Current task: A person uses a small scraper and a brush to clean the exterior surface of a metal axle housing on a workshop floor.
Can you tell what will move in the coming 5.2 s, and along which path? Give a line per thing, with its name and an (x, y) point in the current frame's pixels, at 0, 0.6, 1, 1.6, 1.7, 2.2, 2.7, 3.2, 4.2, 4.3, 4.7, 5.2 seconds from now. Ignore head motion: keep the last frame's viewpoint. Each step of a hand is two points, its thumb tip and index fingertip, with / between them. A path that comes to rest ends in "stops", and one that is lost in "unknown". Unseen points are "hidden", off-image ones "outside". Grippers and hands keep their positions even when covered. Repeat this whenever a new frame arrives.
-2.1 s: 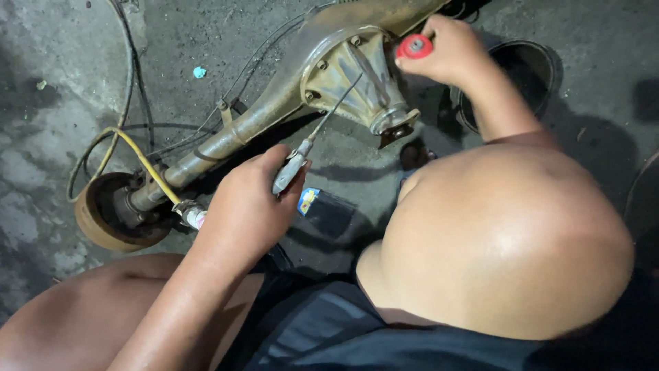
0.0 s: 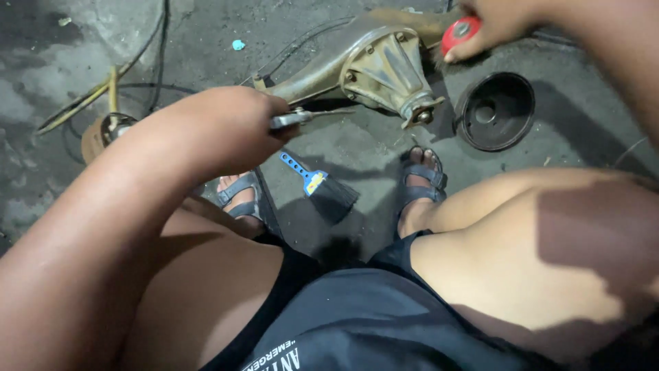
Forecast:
metal air blow gun with hose: (291, 120) (285, 106) (273, 94) (281, 111) (278, 109) (276, 110) (285, 110) (280, 111) (270, 83) (271, 81) (271, 91) (283, 71)
red wire cup brush: (459, 35) (380, 53) (356, 52) (373, 80) (369, 71) (384, 28) (396, 23) (396, 27) (389, 49) (384, 57) (381, 71) (381, 61)
left hand: (294, 132)/(273, 141) (290, 116)/(268, 127) (283, 110)/(263, 113) (285, 124)/(267, 127) (282, 123)/(263, 127) (280, 123)/(259, 127) (286, 127)/(270, 128) (280, 127)/(265, 131) (268, 102)/(267, 96) (267, 100)/(266, 92) (267, 110)/(255, 107) (284, 87)/(256, 93)
right hand: (445, 67)/(463, 26) (380, 78)/(392, 42) (343, 68)/(375, 57) (373, 101)/(370, 62) (372, 97)/(369, 59) (376, 52)/(397, 21) (383, 33)/(415, 19) (381, 38)/(407, 18) (380, 68)/(397, 30) (380, 77)/(391, 43) (385, 82)/(387, 50) (376, 80)/(377, 38)

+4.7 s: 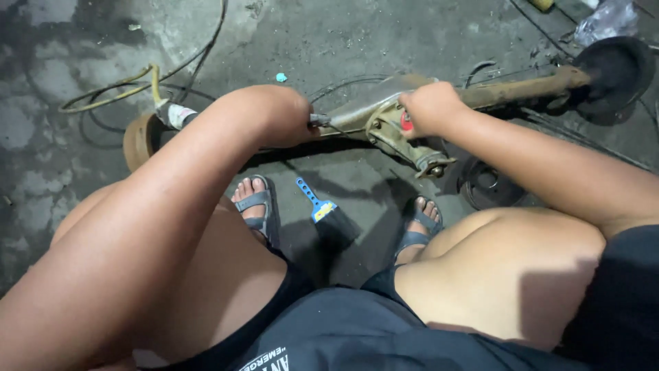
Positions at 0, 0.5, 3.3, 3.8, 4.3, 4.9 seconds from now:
metal air blow gun with hose: (319, 120) (332, 106) (286, 107) (299, 114) (322, 106) (337, 119)
red wire cup brush: (406, 121) (408, 113) hidden (507, 361) (602, 197) (422, 115)
left hand: (313, 134)/(301, 130) (331, 118)/(304, 118) (305, 128)/(269, 133) (305, 134)/(288, 136) (323, 117)/(303, 114) (325, 132)/(313, 133)

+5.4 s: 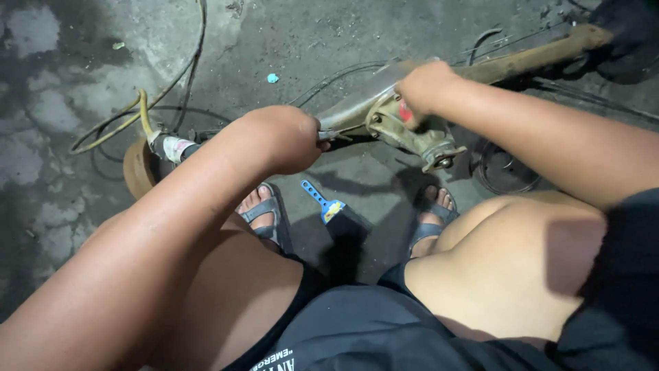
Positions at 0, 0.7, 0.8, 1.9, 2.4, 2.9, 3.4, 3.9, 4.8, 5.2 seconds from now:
metal air blow gun with hose: (326, 135) (323, 109) (329, 102) (315, 121) (309, 128) (308, 129) (302, 127) (299, 127) (304, 128) (308, 129)
red wire cup brush: (405, 114) (406, 110) (411, 116) (395, 110) (408, 90) (419, 75) (385, 98) (380, 123) (397, 124) (393, 122)
left hand: (323, 144)/(297, 157) (331, 118)/(316, 115) (333, 119)/(323, 114) (319, 135)/(312, 132) (313, 141)/(302, 135) (312, 144)/(295, 142) (307, 141)/(292, 143) (306, 141)/(288, 142) (299, 145)/(298, 142) (302, 140)/(300, 137)
right hand: (405, 125)/(406, 93) (409, 129)/(408, 93) (412, 139)/(404, 99) (391, 133)/(405, 99) (395, 93)/(415, 88) (409, 85)/(428, 60) (384, 115)/(394, 86) (387, 140)/(389, 110) (385, 127)/(398, 98) (386, 126)/(391, 94)

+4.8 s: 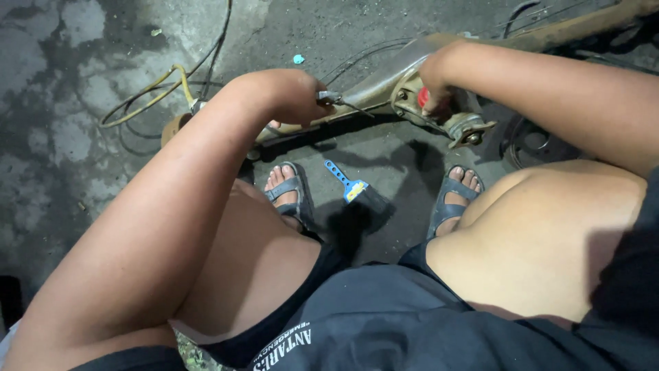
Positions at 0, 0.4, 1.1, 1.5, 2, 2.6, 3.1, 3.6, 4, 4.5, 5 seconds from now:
metal air blow gun with hose: (328, 97) (332, 98) (334, 96) (333, 98) (341, 100) (344, 104) (349, 106) (357, 104) (350, 107) (351, 110) (342, 115)
red wire cup brush: (423, 98) (419, 97) (421, 93) (425, 98) (423, 94) (421, 92) (451, 71) (433, 75) (432, 83) (435, 96) (429, 80)
left hand: (323, 113)/(322, 112) (326, 109)/(324, 108) (336, 110)/(322, 111) (326, 107)/(321, 104) (344, 114)/(327, 115) (341, 118)/(328, 122) (342, 119)/(321, 131) (356, 121)/(333, 123) (350, 123)/(336, 121) (350, 127)/(333, 125) (345, 131)/(330, 130)
right hand: (410, 102)/(424, 72) (411, 101)/(418, 69) (427, 115)/(428, 82) (425, 112)/(426, 79) (420, 107)/(421, 74) (419, 112)/(424, 72) (442, 89)/(451, 46) (430, 95)/(443, 62) (432, 98)/(440, 64) (424, 94)/(432, 57) (426, 102)/(439, 57)

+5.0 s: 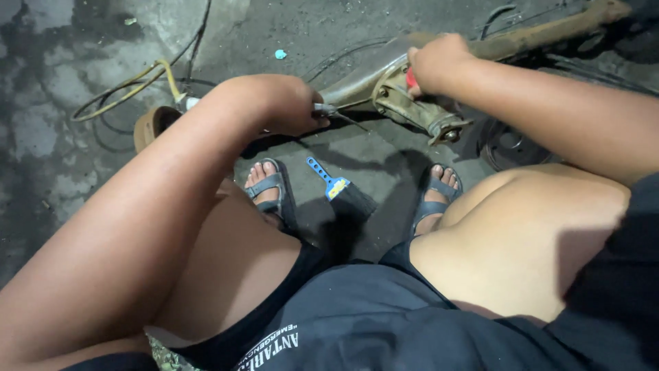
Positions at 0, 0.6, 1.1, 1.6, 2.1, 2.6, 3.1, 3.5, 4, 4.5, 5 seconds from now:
metal air blow gun with hose: (324, 109) (327, 108) (326, 109) (331, 108) (336, 105) (337, 107) (337, 113) (334, 121) (330, 132) (332, 128) (338, 118)
red wire cup brush: (411, 78) (416, 76) (434, 83) (451, 99) (452, 97) (461, 89) (475, 92) (477, 86) (476, 81) (472, 75) (460, 60)
left hand: (328, 124)/(313, 124) (327, 124)/(314, 123) (329, 124)/(314, 117) (332, 123)/(319, 111) (337, 121)/(320, 112) (340, 125)/(323, 124) (338, 131)/(328, 127) (332, 137)/(320, 138) (328, 148)/(318, 149) (332, 142)/(319, 141) (340, 135)/(324, 129)
right hand: (408, 100)/(421, 57) (407, 87)/(422, 42) (431, 106)/(438, 55) (445, 119)/(459, 82) (442, 114)/(464, 83) (450, 105)/(476, 83) (468, 110)/(490, 85) (471, 114)/(477, 65) (470, 109)/(474, 58) (464, 102)/(473, 56) (446, 75)/(479, 50)

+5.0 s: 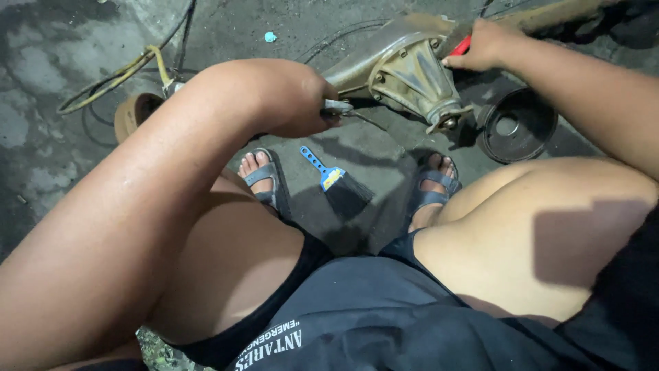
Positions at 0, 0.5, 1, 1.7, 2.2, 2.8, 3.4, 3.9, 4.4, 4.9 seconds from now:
metal air blow gun with hose: (338, 106) (330, 103) (325, 92) (314, 100) (309, 95) (308, 95) (313, 102) (318, 100) (319, 77) (305, 63)
red wire cup brush: (458, 44) (453, 38) (454, 38) (449, 39) (456, 41) (453, 41) (455, 44) (451, 44) (441, 33) (402, 63)
left hand: (340, 124)/(322, 118) (330, 120)/(319, 123) (324, 111)/(313, 118) (320, 116)/(309, 117) (314, 112)/(305, 117) (311, 112)/(306, 118) (318, 115)/(304, 119) (319, 116)/(311, 118) (328, 95)/(311, 100) (304, 79)/(297, 80)
right hand: (444, 60)/(478, 33) (437, 55)/(473, 33) (439, 54)/(474, 33) (434, 55)/(468, 29) (443, 63)/(478, 42) (437, 59)/(472, 39) (438, 37)/(470, 42) (435, 49)/(462, 28) (427, 43)/(459, 24) (400, 81)/(413, 49)

